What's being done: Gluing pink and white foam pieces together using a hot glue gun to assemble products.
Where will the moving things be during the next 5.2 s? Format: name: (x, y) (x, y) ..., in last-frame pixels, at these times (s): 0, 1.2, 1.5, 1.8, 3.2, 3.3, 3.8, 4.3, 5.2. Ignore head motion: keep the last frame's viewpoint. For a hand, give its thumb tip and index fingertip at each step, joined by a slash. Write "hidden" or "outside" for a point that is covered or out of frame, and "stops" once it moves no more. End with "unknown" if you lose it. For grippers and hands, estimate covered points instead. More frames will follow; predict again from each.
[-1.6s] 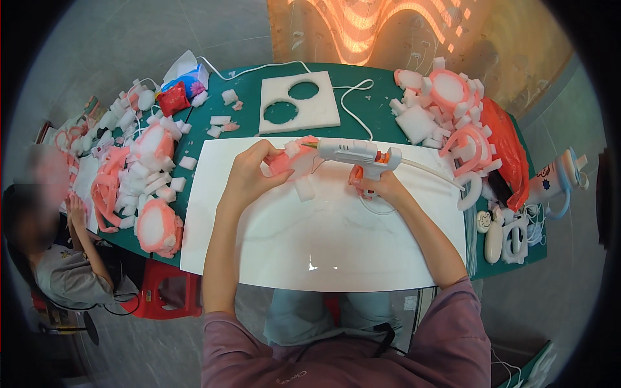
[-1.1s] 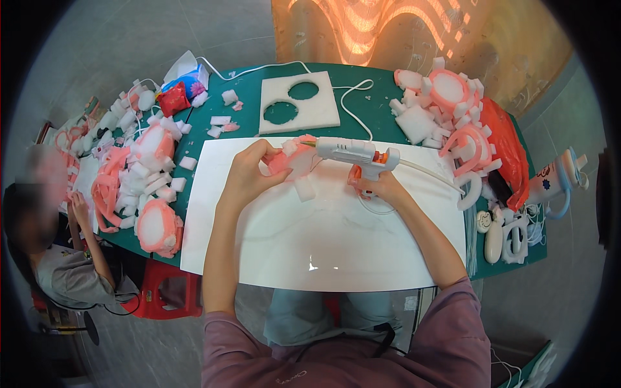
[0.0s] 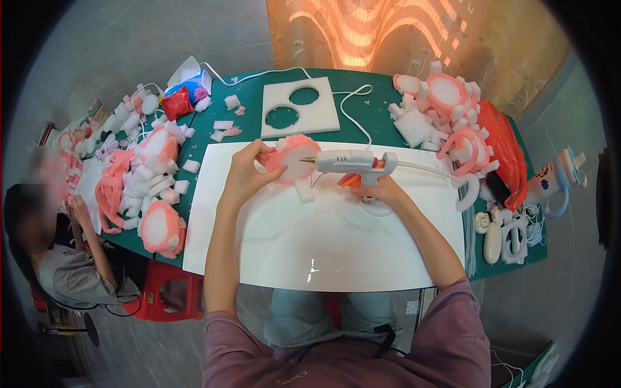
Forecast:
white hot glue gun: (359, 165) (363, 129) stops
pink foam ring with white disc: (293, 160) (299, 160) (302, 161) (303, 162) (312, 177) (317, 177) (322, 176) (323, 175) (299, 172)
small white foam block: (191, 166) (191, 166) (191, 166) (191, 166) (267, 132) (298, 155) (309, 168) (309, 170) (292, 169)
left hand: (283, 169)/(271, 158) (288, 172)/(276, 160) (291, 174)/(280, 158) (288, 173)/(280, 159) (257, 153)/(255, 133) (285, 170)/(288, 149) (301, 185)/(304, 163) (304, 190)/(305, 165) (304, 184)/(293, 138)
right hand: (351, 188)/(344, 175) (371, 154)/(382, 139) (347, 177)/(354, 154) (335, 186)/(339, 148) (335, 189)/(336, 166) (331, 193)/(333, 171) (328, 192)/(330, 168) (329, 191)/(331, 167) (306, 195)/(299, 170)

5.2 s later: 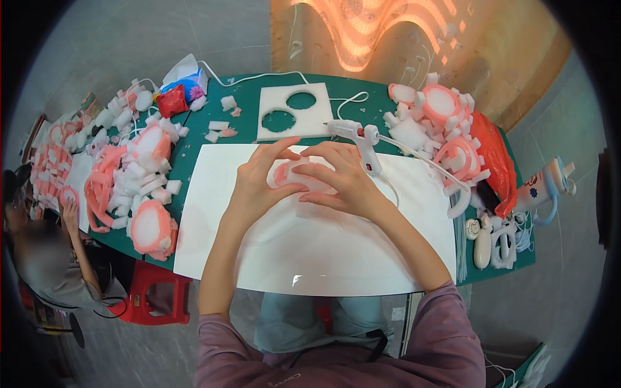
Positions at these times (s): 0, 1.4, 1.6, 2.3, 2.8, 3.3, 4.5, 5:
pink foam ring with white disc: (299, 176) (304, 176) (305, 176) (309, 176) (307, 177) (305, 177) (306, 178) (315, 174)
small white foam block: (294, 172) (308, 165) (309, 165) (310, 166) (308, 164) (306, 166) (305, 166) (317, 160)
right hand: (304, 199)/(299, 174) (316, 184)/(312, 169) (316, 185)/(312, 170) (316, 184)/(313, 169) (314, 183)/(311, 168) (313, 185)/(309, 171) (312, 184)/(307, 171) (323, 178)/(321, 165)

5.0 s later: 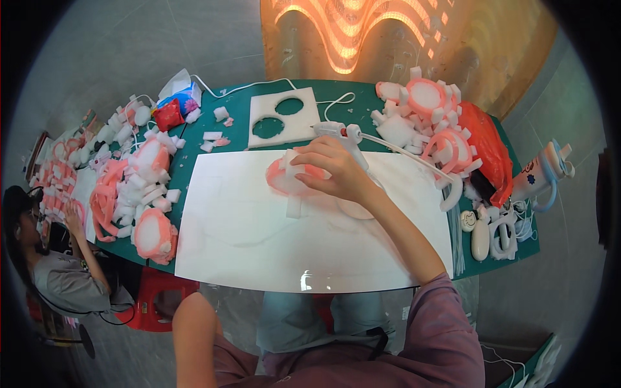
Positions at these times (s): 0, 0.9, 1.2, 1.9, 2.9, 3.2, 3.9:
right hand: (302, 180)/(298, 167) (306, 171)/(298, 153) (308, 174)/(297, 154) (307, 181)/(295, 162) (297, 184)/(293, 165) stops

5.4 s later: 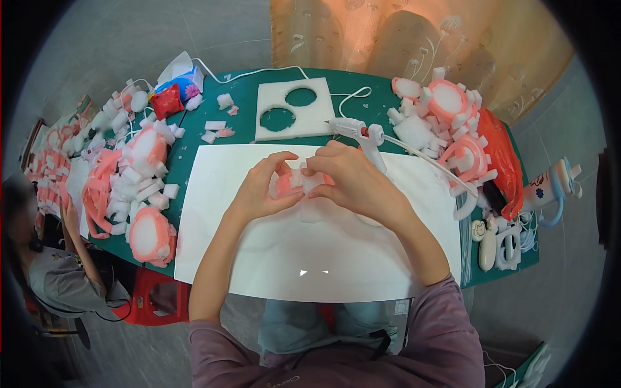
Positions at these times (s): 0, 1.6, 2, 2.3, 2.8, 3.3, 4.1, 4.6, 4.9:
small white foam block: (311, 180) (305, 178) (319, 174) (317, 170) (319, 174) (322, 171) (320, 175) (319, 179) (316, 178)
right hand: (314, 194)/(310, 175) (308, 191)/(308, 173) (315, 189)/(313, 171) (318, 184)/(314, 162) (323, 185)/(321, 169) (323, 184)/(321, 162) (321, 189)/(316, 145) (320, 192)/(311, 145) (318, 188)/(311, 150)

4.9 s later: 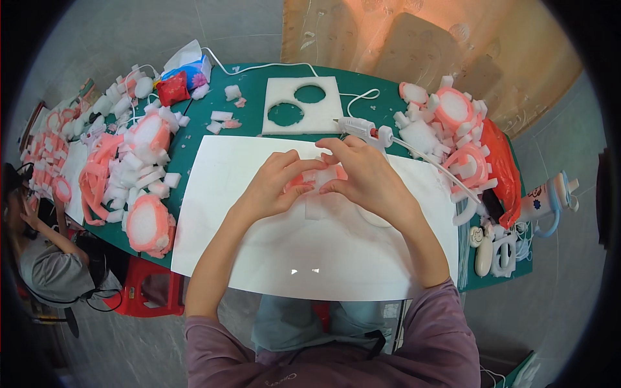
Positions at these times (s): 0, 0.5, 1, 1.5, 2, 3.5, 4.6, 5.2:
left hand: (306, 188)/(322, 167) (305, 192)/(329, 174) (308, 186)/(329, 165) (314, 184)/(335, 164) (315, 185)/(335, 162) (315, 190)/(336, 168) unknown
right hand: (328, 185)/(323, 147) (328, 196)/(322, 146) (360, 355)/(370, 348) (401, 361)/(404, 363) (395, 358)/(397, 360) (388, 365)/(389, 365) stops

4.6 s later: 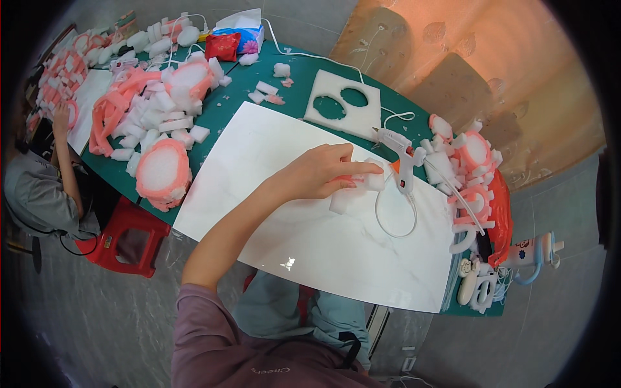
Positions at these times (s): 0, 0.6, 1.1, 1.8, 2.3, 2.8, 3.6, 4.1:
right hand: (354, 377)/(354, 377) (352, 376)/(352, 375) (351, 375)/(350, 372) (351, 375)/(350, 373) (357, 376)/(355, 374) (403, 241)/(403, 219) (365, 191)/(369, 167) (361, 187)/(362, 166)

